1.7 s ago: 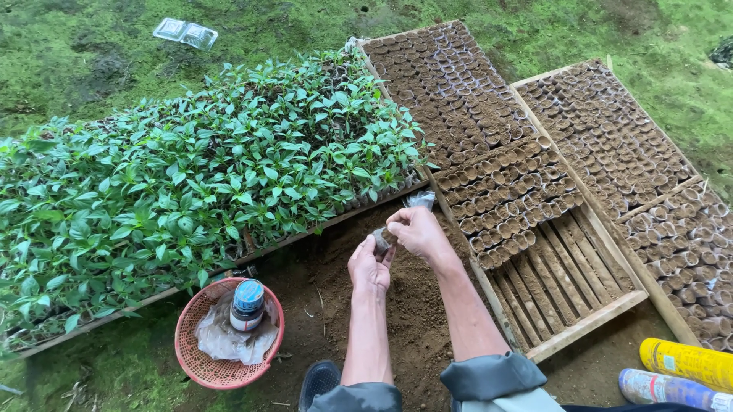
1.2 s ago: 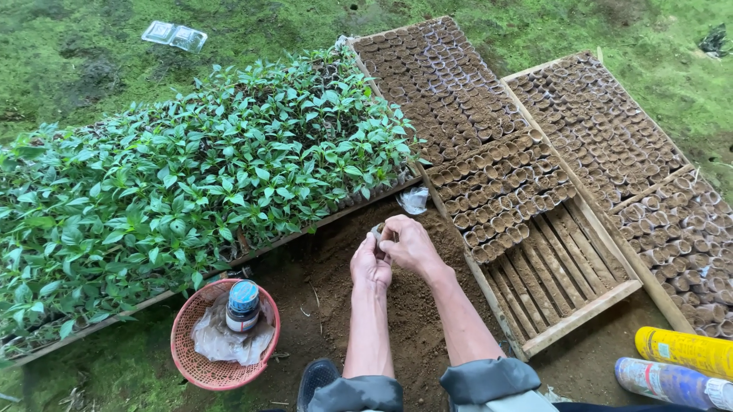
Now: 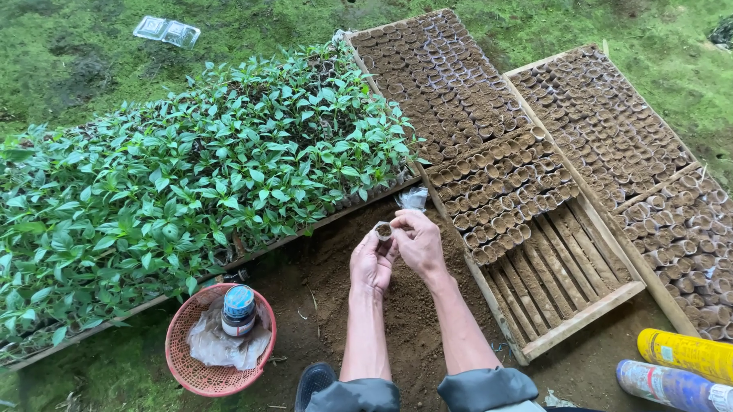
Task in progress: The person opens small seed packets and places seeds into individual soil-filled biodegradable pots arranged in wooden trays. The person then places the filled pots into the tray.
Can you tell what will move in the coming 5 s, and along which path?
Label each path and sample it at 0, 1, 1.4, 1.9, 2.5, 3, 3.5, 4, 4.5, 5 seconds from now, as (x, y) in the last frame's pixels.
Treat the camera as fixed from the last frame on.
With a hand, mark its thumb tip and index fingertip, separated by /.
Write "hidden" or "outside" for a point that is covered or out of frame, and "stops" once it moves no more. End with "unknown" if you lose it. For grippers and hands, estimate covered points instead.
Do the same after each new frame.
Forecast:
small soil-filled plastic pot: (384, 232) (356, 240) (355, 232) (363, 232) (364, 232) (367, 234) (354, 234) (363, 231) (376, 232) (384, 235)
left hand: (373, 230)/(379, 227) (343, 240)/(345, 231) (344, 233)/(337, 222) (349, 231)/(353, 222) (354, 227)/(358, 219) (359, 228)/(365, 218) (343, 232)/(349, 227) (351, 227)/(357, 223) (365, 225)/(367, 218) (372, 226)/(376, 218)
right hand: (395, 232)/(389, 226) (366, 271)/(380, 246) (380, 285)/(378, 283) (375, 223)/(371, 218) (372, 223)/(365, 219) (367, 230)/(373, 222) (369, 284)/(378, 258) (384, 264)/(381, 258) (380, 223)/(373, 218) (379, 227)/(392, 221)

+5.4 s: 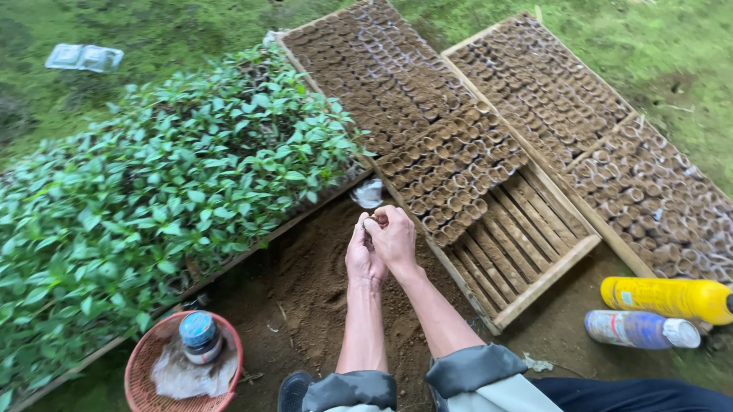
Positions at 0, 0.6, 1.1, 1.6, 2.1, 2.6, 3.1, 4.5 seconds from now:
small soil-filled plastic pot: (373, 225) (496, 192) (483, 198) (490, 193) (487, 199) stops
left hand: (366, 220)/(369, 211) (485, 207)/(474, 200) (486, 213)/(483, 207) (472, 217)/(473, 215) (478, 216)/(479, 213) (484, 214)/(482, 210) (418, 220)/(420, 218) (347, 212)/(343, 209)
right hand: (367, 223)/(373, 218) (501, 189)/(499, 187) (475, 193)/(475, 192) (489, 185)/(487, 187) (482, 199)/(483, 193) (483, 196)/(484, 194) (442, 177)/(438, 181) (365, 208)/(367, 213)

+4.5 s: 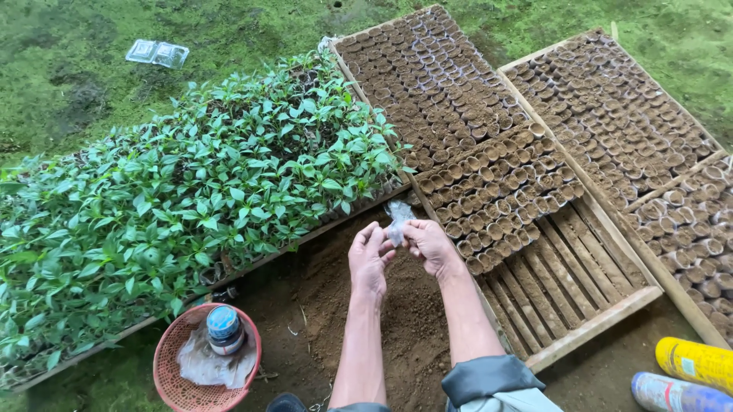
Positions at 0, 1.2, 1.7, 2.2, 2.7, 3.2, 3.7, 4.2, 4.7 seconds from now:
small translucent plastic seedling bag: (395, 232) (396, 248) (405, 249) (398, 250) (392, 251) (375, 254) (352, 259) (354, 260) (361, 262)
left hand: (380, 228)/(376, 224) (386, 258)/(391, 245) (401, 252)/(396, 245) (391, 254)/(392, 252) (392, 255)/(390, 253) (370, 257)/(371, 255) (347, 261)/(345, 260) (348, 263)/(347, 263) (356, 264)/(359, 262)
right hand: (398, 226)/(399, 232) (392, 246)/(393, 249) (404, 244)/(402, 252) (401, 250)/(406, 256) (398, 258)/(396, 256) (398, 252)/(408, 246) (359, 266)/(364, 257) (363, 252)/(365, 256) (373, 250)/(370, 247)

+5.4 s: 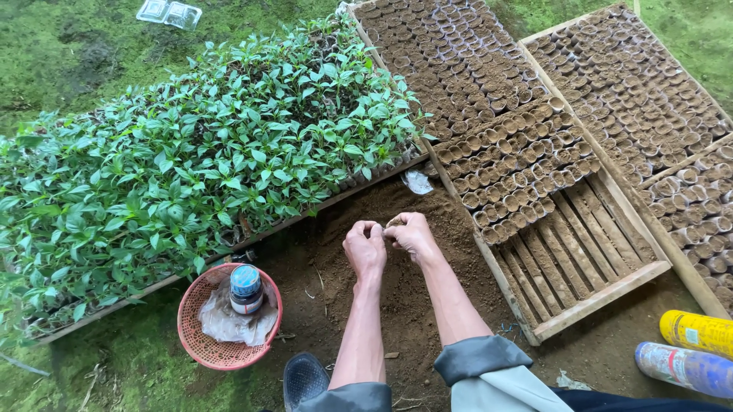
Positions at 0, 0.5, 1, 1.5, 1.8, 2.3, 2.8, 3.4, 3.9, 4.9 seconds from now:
small translucent plastic seedling bag: (380, 232) (384, 227) (384, 224) (379, 225) (383, 228) (382, 230) (383, 229) (383, 226) (393, 220) (397, 218)
left hand: (377, 230)/(379, 228) (381, 228)/(384, 226) (362, 230)/(365, 228) (370, 224)/(370, 219) (373, 223)/(374, 221) (370, 226)/(370, 227) (371, 225)/(371, 226) (374, 226)/(375, 225) (386, 218)/(387, 214) (388, 215)/(391, 210)
right hand: (383, 232)/(386, 228) (383, 229)/(389, 228) (388, 225)/(390, 219) (384, 227)/(390, 223) (386, 228)/(389, 227) (395, 232)/(395, 227) (397, 217)/(393, 216) (395, 214)/(392, 213) (398, 209)/(393, 207) (405, 207)/(399, 203)

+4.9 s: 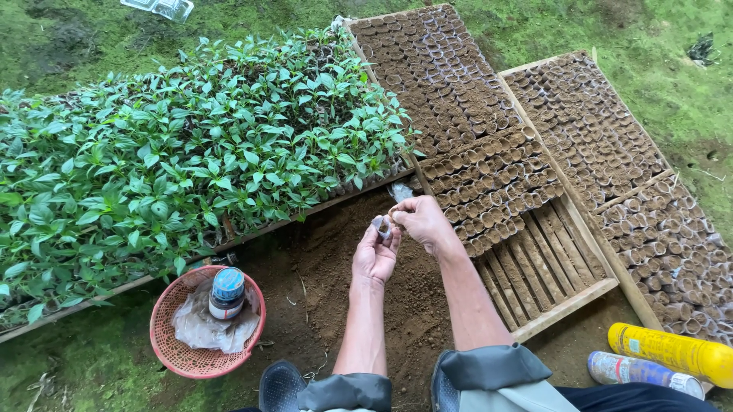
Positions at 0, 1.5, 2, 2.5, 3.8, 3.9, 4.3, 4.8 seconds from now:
left hand: (374, 224)/(377, 219) (374, 224)/(379, 218) (374, 224)/(379, 218) (376, 221)/(384, 216) (375, 216)/(389, 208) (374, 219)/(387, 212) (364, 218)/(376, 214) (358, 214)/(371, 204)
right hand: (395, 217)/(389, 212) (396, 213)/(390, 211) (397, 217)/(389, 213) (395, 236)/(391, 232) (390, 221)/(389, 209) (390, 219)/(387, 212) (388, 212)/(394, 219) (375, 219)/(375, 219)

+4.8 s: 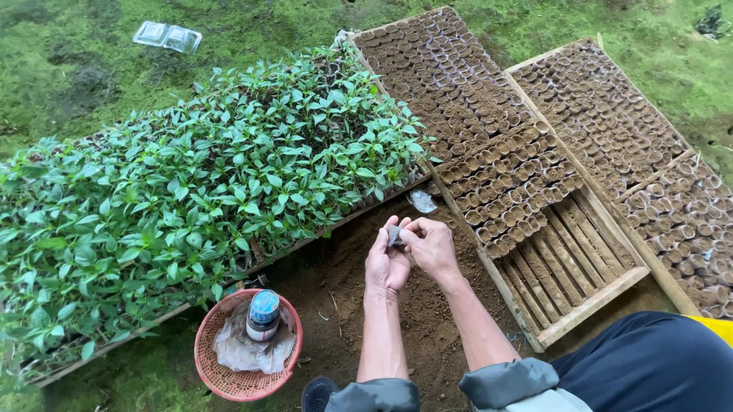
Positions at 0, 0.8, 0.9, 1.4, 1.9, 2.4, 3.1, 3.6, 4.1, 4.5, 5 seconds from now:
small translucent plastic seedling bag: (395, 237) (405, 233) (405, 233) (395, 237) (381, 239) (382, 238) (390, 237) (393, 236) (387, 238) (364, 246) (363, 244)
left hand: (382, 230)/(393, 218) (395, 238)/(395, 229) (394, 237)/(396, 229) (385, 235)/(391, 230) (369, 240)/(377, 235) (368, 237)/(377, 232) (375, 234)/(381, 228) (379, 233)/(387, 228) (372, 236)/(382, 232) (351, 243)/(359, 238) (348, 242)/(360, 238)
right hand: (401, 234)/(400, 234) (412, 243)/(407, 241) (411, 244)/(407, 241) (421, 226)/(421, 221) (389, 257)/(393, 236) (408, 242)/(408, 237) (405, 224)/(399, 219) (402, 225)/(397, 220) (399, 221)/(404, 215) (378, 253)/(379, 230) (387, 239)/(383, 232)

